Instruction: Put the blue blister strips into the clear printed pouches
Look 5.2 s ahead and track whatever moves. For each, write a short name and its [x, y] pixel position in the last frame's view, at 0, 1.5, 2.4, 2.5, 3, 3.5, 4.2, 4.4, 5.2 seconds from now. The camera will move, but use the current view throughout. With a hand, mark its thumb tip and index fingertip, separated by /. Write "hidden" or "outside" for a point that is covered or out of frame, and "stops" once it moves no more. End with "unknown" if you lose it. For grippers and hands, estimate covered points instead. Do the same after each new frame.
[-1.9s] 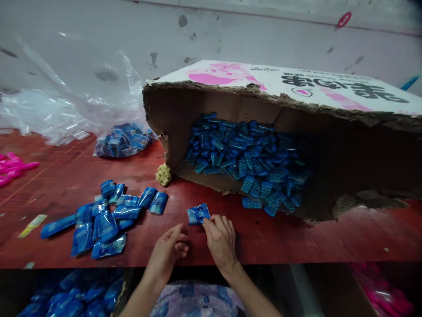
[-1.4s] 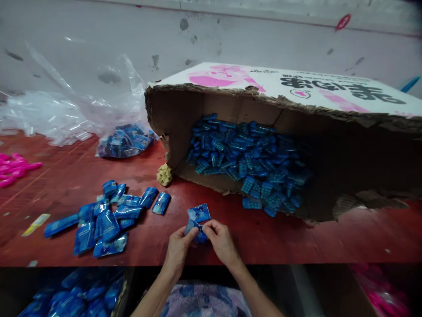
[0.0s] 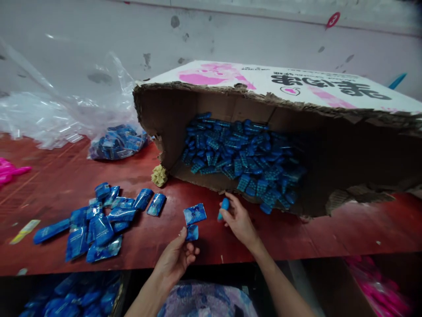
blue printed pouch: [191, 233] [188, 236] [190, 240] [175, 232] [134, 217] stops
blue blister strip: [224, 210] [194, 245] hidden hidden hidden hidden hidden hidden hidden
blue printed pouch: hidden hidden hidden hidden [194, 215] [196, 226] [194, 228] [193, 231] [191, 227]
blue blister strip: hidden hidden hidden hidden hidden hidden [245, 176] [243, 182] [219, 227]
left hand: [188, 228]/[190, 237] [187, 234]/[191, 229] [187, 235]/[193, 232] [166, 226]/[174, 224] [174, 226]/[176, 222] [189, 228]/[188, 226] [198, 229]/[193, 238] [196, 230]/[191, 240] [186, 227]/[188, 234]
right hand: [221, 210]/[222, 197] [199, 250]/[196, 233] [197, 250]/[199, 221] [198, 242]/[196, 222] [198, 222]/[197, 213] [205, 223]/[200, 223] [241, 182]/[244, 172] [241, 183]/[245, 174] [227, 224]/[229, 218]

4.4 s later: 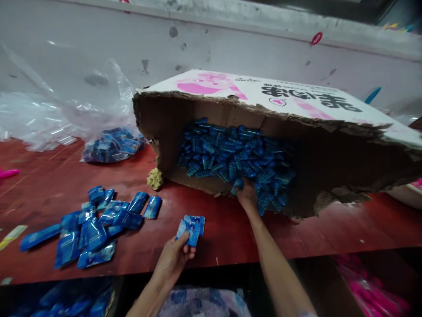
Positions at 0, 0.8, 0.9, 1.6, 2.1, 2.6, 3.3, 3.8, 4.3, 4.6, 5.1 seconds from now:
blue printed pouch: [189, 233] [186, 230] [186, 231] [181, 232] [181, 235] [178, 234] [185, 239] [189, 246] [186, 239] stops
blue blister strip: [237, 186] [214, 229] [211, 230] [205, 237] [205, 236] [199, 243] [195, 247] [194, 259] hidden hidden hidden
left hand: [192, 232]/[186, 243] [182, 230]/[183, 237] [182, 230]/[184, 237] [180, 231]/[182, 237] [180, 234]/[183, 240] [176, 231]/[179, 236] [186, 234]/[190, 231] [190, 249]/[198, 243] [188, 238]/[194, 234] [187, 235]/[191, 231] [181, 232]/[184, 229]
right hand: [236, 187]/[240, 178] [222, 226]/[223, 220] [219, 228]/[220, 221] [209, 234]/[213, 228] [210, 235]/[214, 229] [202, 243]/[208, 237] [198, 253]/[195, 234] [192, 276]/[194, 227] [195, 251]/[197, 225] [194, 248]/[196, 231] [190, 251]/[197, 225]

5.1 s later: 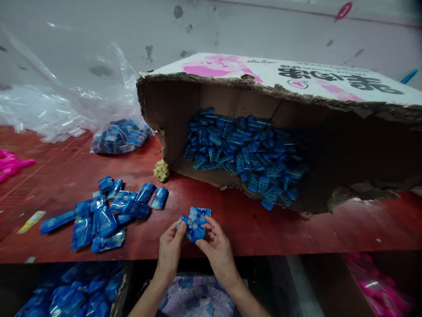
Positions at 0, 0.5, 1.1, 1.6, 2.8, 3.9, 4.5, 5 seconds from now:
blue printed pouch: [192, 229] [191, 231] [193, 233] [144, 225] [142, 230] stops
blue printed pouch: hidden hidden hidden [199, 215] [191, 229] [199, 227] [199, 227] [203, 228]
blue blister strip: hidden hidden hidden hidden hidden [250, 198] [223, 218] [232, 211]
left hand: [187, 223]/[191, 220] [191, 226]/[195, 223] [194, 227]/[200, 227] [153, 217]/[140, 204] [199, 230]/[194, 236] [202, 222]/[198, 230] [195, 221]/[194, 232] [204, 225]/[202, 230]
right hand: [197, 241]/[203, 217] [201, 239]/[211, 209] [200, 242]/[208, 210] [208, 216]/[204, 215] [210, 211]/[206, 216] [250, 194]/[253, 188] [228, 213]/[228, 211] [209, 221]/[208, 210]

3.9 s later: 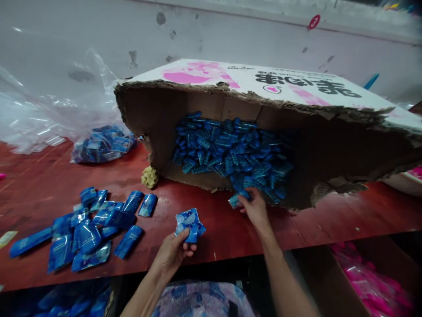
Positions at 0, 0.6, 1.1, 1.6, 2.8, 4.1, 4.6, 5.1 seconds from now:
blue printed pouch: [189, 232] [188, 233] [192, 233] [191, 231] [185, 234] [176, 229] [188, 239] [185, 240]
blue blister strip: [239, 199] [212, 222] [221, 213] [214, 214] [202, 230] [191, 238] [192, 249] [187, 257]
left hand: [191, 228]/[187, 237] [184, 227]/[184, 239] [193, 230]/[192, 236] [184, 229]/[183, 238] [179, 230]/[182, 238] [180, 227]/[178, 225] [185, 235]/[189, 233] [182, 242]/[194, 233]
right hand: [239, 195]/[242, 189] [217, 216]/[218, 214] [198, 226]/[197, 215] [215, 220]/[211, 207] [204, 236]/[196, 220] [195, 246]/[189, 229] [191, 259]/[188, 225] [186, 278]/[191, 219]

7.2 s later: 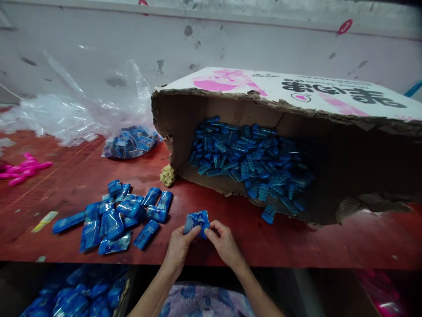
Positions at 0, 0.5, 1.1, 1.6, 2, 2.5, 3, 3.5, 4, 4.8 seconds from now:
filled blue printed pouch: [165, 200] [165, 200] [165, 200] [165, 200] [165, 200] [165, 200] [165, 200] [165, 200] [165, 200] [154, 196]
blue printed pouch: [196, 227] [200, 224] [199, 227] [199, 226] [199, 228] [200, 230] [202, 237] [203, 238] [198, 234] hidden
blue blister strip: [269, 214] [269, 214] [259, 214] [219, 234] [218, 237] [217, 240] [211, 247] [210, 251] hidden hidden
filled blue printed pouch: [152, 197] [152, 197] [152, 197] [152, 197] [152, 197] [152, 197] [152, 197] [152, 197] [152, 197] [143, 193]
filled blue printed pouch: [115, 244] [115, 244] [115, 244] [115, 244] [115, 244] [115, 244] [115, 244] [115, 244] [115, 244] [104, 248]
filled blue printed pouch: [90, 235] [90, 235] [90, 235] [90, 235] [90, 235] [90, 235] [90, 235] [90, 235] [90, 235] [77, 239]
left hand: [201, 228]/[200, 230] [205, 227]/[205, 231] [196, 226]/[197, 233] [196, 225]/[199, 233] [195, 225]/[198, 233] [196, 226]/[199, 229] [200, 232]/[205, 227] [205, 242]/[213, 236] [198, 231]/[203, 235] [160, 212]/[157, 202]
right hand: [206, 228]/[206, 234] [211, 225]/[211, 237] [258, 217]/[260, 209] [222, 237]/[220, 226] [221, 239]/[215, 230] [217, 237]/[213, 229] [209, 252]/[206, 228] [214, 268]/[211, 218] [200, 254]/[202, 224] [203, 223]/[199, 218]

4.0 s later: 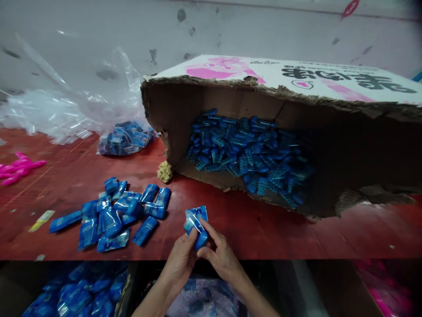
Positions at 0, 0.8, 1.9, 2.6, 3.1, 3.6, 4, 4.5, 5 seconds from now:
filled blue printed pouch: [163, 197] [151, 192] [143, 196] stops
blue printed pouch: [196, 230] hidden [115, 221] stops
blue printed pouch: hidden [196, 216] [199, 221] [205, 224] [202, 223] [199, 223] [199, 226] [197, 227] [194, 225]
blue blister strip: hidden hidden hidden hidden [255, 182] [224, 219] [220, 224] [213, 231] [203, 238]
filled blue printed pouch: [149, 194] [141, 190] [132, 194] stops
long blue printed pouch: [65, 221] [57, 223] [53, 226] stops
filled blue printed pouch: [113, 242] [102, 246] [99, 250] stops
filled blue printed pouch: [88, 232] [73, 238] [67, 242] stops
left hand: [196, 227]/[201, 230] [159, 208]/[155, 199] [198, 223]/[196, 225] [210, 228]/[205, 229] unknown
right hand: [198, 249]/[201, 220] [202, 218]/[198, 214] [203, 219]/[200, 223] [220, 211]/[222, 220] [259, 190]/[266, 175] [227, 220]/[230, 208] [220, 226]/[227, 213] [212, 238]/[218, 225] [210, 237]/[214, 221]

